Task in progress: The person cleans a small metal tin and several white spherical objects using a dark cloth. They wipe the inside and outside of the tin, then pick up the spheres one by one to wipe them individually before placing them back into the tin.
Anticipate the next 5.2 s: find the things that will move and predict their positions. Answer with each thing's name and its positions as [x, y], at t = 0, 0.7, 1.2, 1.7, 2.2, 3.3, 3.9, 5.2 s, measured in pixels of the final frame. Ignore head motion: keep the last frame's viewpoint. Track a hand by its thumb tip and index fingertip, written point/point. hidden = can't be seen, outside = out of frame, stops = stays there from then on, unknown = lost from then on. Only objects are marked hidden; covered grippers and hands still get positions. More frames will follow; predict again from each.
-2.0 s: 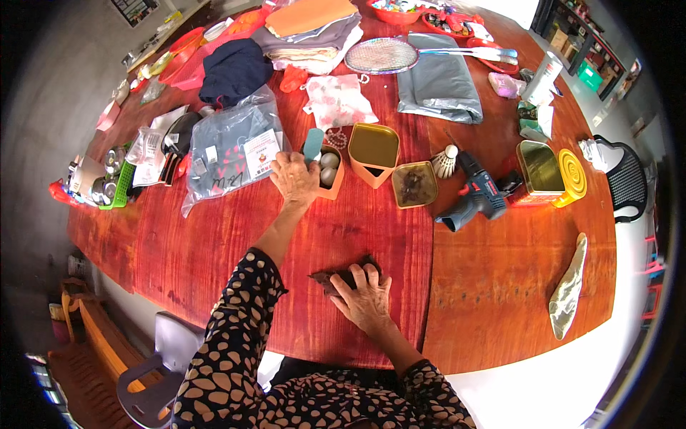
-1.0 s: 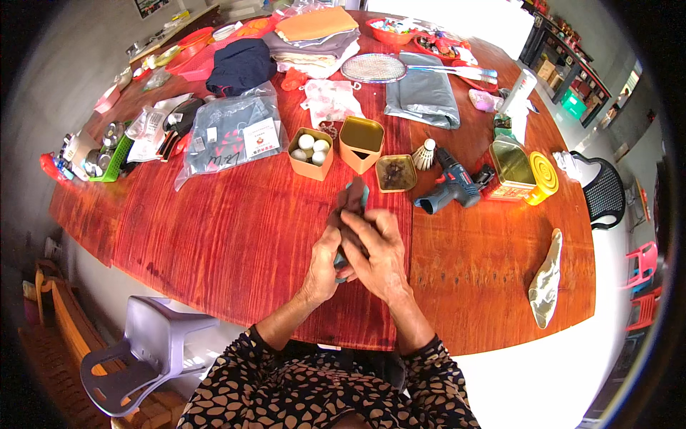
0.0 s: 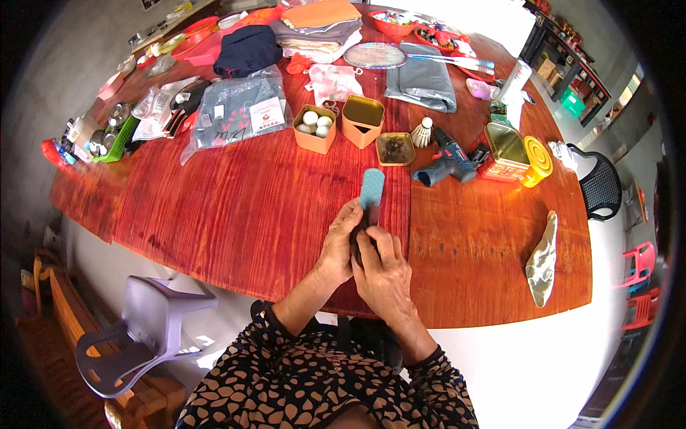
dark brown cloth: [364, 234] [359, 214] [394, 255] [357, 291] [379, 295] [369, 229] [371, 245] [338, 270]
teal scrub brush: [369, 204] [352, 218] [362, 227] [358, 229] [359, 247] [358, 225] [353, 249] [328, 219]
left hand: [355, 205]/[366, 199] [344, 218]/[351, 212] [347, 219]/[359, 208] [344, 233]/[368, 228] [350, 235]/[370, 239] [351, 233]/[368, 223] [331, 241]/[365, 240] [315, 201]/[335, 199]
right hand: [358, 256]/[363, 235] [360, 240]/[365, 212] [399, 260]/[408, 239] [360, 300]/[364, 278] [386, 294]/[387, 274] [370, 242]/[382, 211] [379, 252]/[382, 226] [340, 280]/[339, 260]

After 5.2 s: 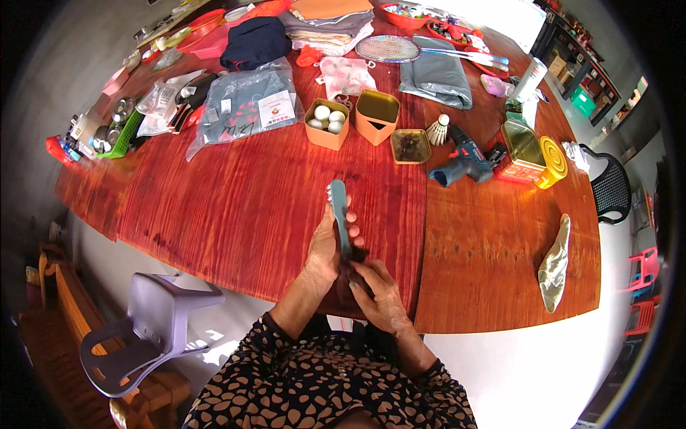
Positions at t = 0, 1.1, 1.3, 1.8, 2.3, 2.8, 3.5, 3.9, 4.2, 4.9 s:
dark brown cloth: [352, 273] [359, 241] [360, 242] [360, 247] [356, 244] [373, 235] [399, 235] [361, 258] [398, 250] [387, 244]
teal scrub brush: [341, 219] [297, 196] [292, 193] stops
orange tin lid with label and gold underside: [378, 106] [378, 106] [378, 106] [378, 106] [379, 107] [360, 195] [380, 258] [361, 266] [375, 264] [371, 268]
left hand: [329, 202]/[349, 199] [305, 198]/[292, 180] [315, 174]/[297, 148] [348, 150]/[341, 126] [374, 129]/[378, 124] [347, 191]/[344, 196] [377, 266]/[376, 240] [362, 279]/[369, 258] [376, 277]/[380, 247] [363, 269]/[377, 245]
right hand: [354, 284]/[354, 263] [362, 250]/[368, 232] [363, 251]/[368, 232] [361, 253]/[367, 235] [358, 252]/[365, 234] [378, 238]/[386, 227] [397, 248]/[405, 226] [358, 275]/[360, 256] [405, 248]/[404, 232] [386, 252]/[396, 232]

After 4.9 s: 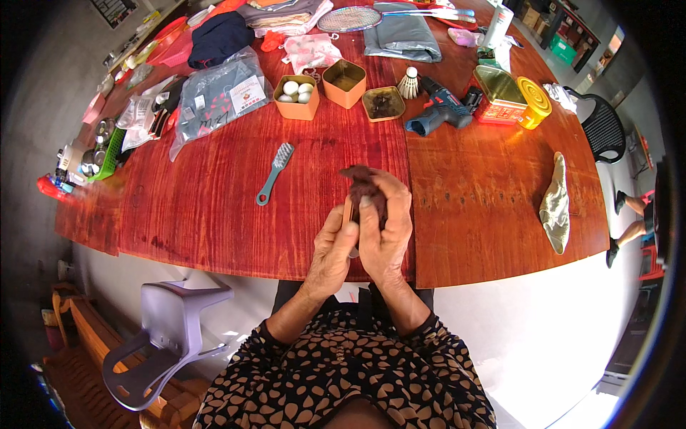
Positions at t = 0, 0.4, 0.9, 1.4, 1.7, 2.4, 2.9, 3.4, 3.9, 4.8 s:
dark brown cloth: [364, 193] [342, 196] [370, 214] [346, 225] [345, 207] [369, 205] [407, 213] [391, 200] [370, 247] [365, 197]
orange tin lid with label and gold underside: [353, 220] [332, 207] [337, 206] [339, 200] [343, 217] [360, 232] [374, 229] [370, 227] [357, 183] [356, 190]
left hand: [346, 223]/[359, 200] [325, 214]/[335, 192] [308, 196]/[321, 183] [306, 191]/[319, 179] [304, 195]/[353, 181] [345, 208]/[367, 201] [356, 220]/[360, 212] [383, 227]/[386, 212] [341, 183]/[346, 177] [342, 205]/[359, 191]
right hand: [365, 202]/[371, 179] [346, 222]/[351, 192] [363, 238]/[372, 213] [350, 249]/[345, 226] [353, 209]/[348, 184] [376, 198]/[375, 178] [408, 214]/[412, 193] [397, 204]/[401, 180] [387, 221]/[376, 214] [367, 211]/[367, 187]

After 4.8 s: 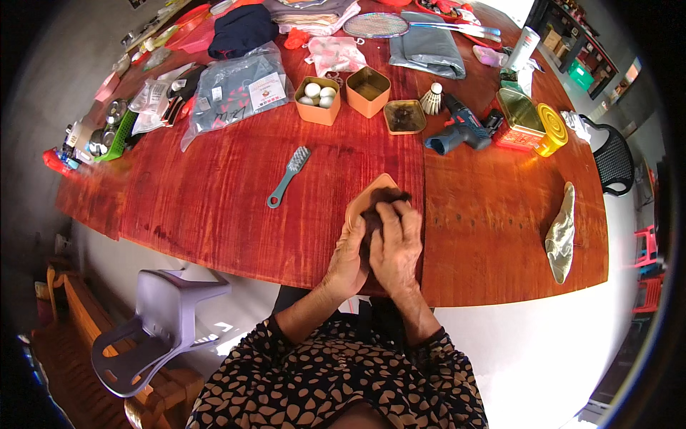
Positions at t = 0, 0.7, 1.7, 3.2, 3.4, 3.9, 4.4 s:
dark brown cloth: [382, 212] [397, 222] [400, 220] [418, 219] [418, 219] [428, 225] [396, 223]
orange tin lid with label and gold underside: [373, 204] [283, 177] [278, 181] stops
empty orange square tin: [368, 91] [368, 91] [368, 91] [374, 206] [380, 214] [388, 218] [367, 244]
left hand: [357, 218]/[374, 204] [289, 201]/[296, 175] [326, 168]/[306, 138] [374, 249]/[376, 241] [382, 258]/[386, 249] [358, 214]/[345, 194] [340, 209]/[379, 218]
right hand: [381, 226]/[384, 203] [396, 224]/[405, 207] [392, 233]/[401, 214] [416, 220]/[427, 204] [430, 200]/[428, 188] [416, 226]/[432, 207] [394, 219]/[396, 196]

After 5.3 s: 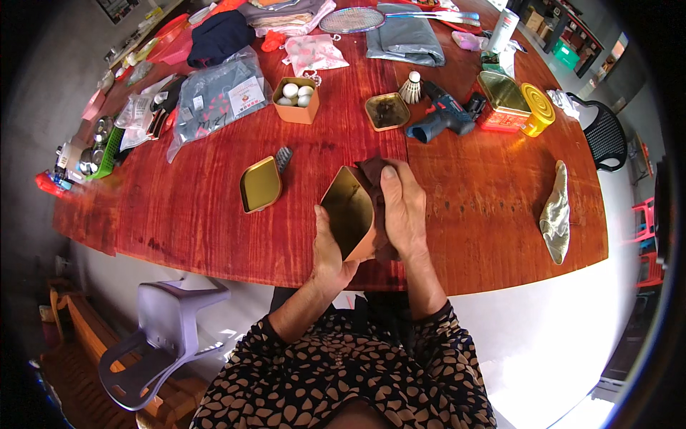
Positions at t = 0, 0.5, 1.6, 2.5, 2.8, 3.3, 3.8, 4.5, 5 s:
dark brown cloth: [375, 188] [352, 218] [383, 235] [378, 255] [401, 262] [398, 215] [414, 214] [415, 226] [398, 224]
empty orange square tin: [353, 214] [354, 199] [362, 250] [365, 261] [373, 265] [360, 232] [371, 231] [373, 229] [357, 215]
left hand: [316, 208]/[354, 201] [314, 209]/[356, 194] [372, 259]/[346, 215] [371, 276]/[331, 192] [366, 267]/[346, 199] [317, 201]/[339, 188] [339, 203]/[349, 188] [348, 213]/[345, 189] [321, 210]/[318, 186]
right hand: [389, 169]/[383, 166] [343, 254]/[353, 226] [391, 246]/[381, 226] [392, 282]/[386, 262] [414, 282]/[402, 264] [404, 228]/[402, 203] [403, 214]/[414, 193] [401, 226]/[413, 209] [386, 222]/[390, 211]

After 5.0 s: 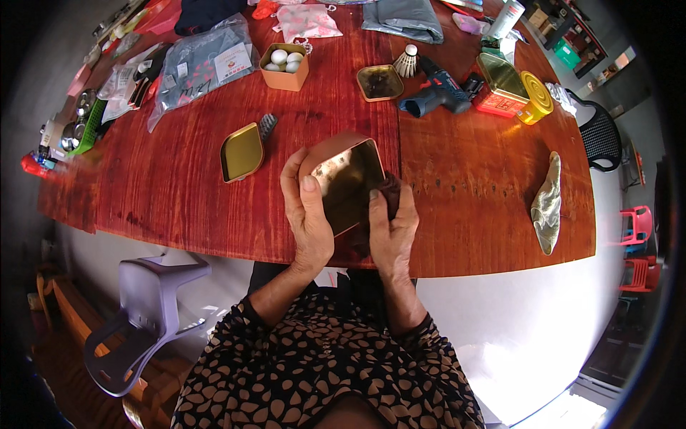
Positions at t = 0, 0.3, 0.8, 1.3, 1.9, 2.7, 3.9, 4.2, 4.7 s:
dark brown cloth: [388, 198] [381, 174] [387, 191] [379, 167] [340, 226] [348, 219] [364, 206] [371, 179] [405, 184]
empty orange square tin: [344, 184] [347, 203] [345, 199] [343, 198] [339, 173] [328, 176] [331, 225] [330, 206] [349, 176]
left hand: [305, 178]/[303, 153] [336, 181]/[318, 144] [318, 159]/[322, 159] [312, 164]/[316, 161] [288, 160]/[296, 152] [280, 165]/[294, 163] [298, 173]/[335, 174] [292, 171]/[322, 165] [307, 164]/[312, 158]
right hand: [375, 195]/[380, 183] [379, 177]/[380, 157] [377, 193]/[385, 179] [374, 174]/[379, 146] [331, 239]/[347, 200] [337, 228]/[341, 203] [371, 209]/[358, 179] [400, 163]/[362, 147] [382, 197]/[405, 163]

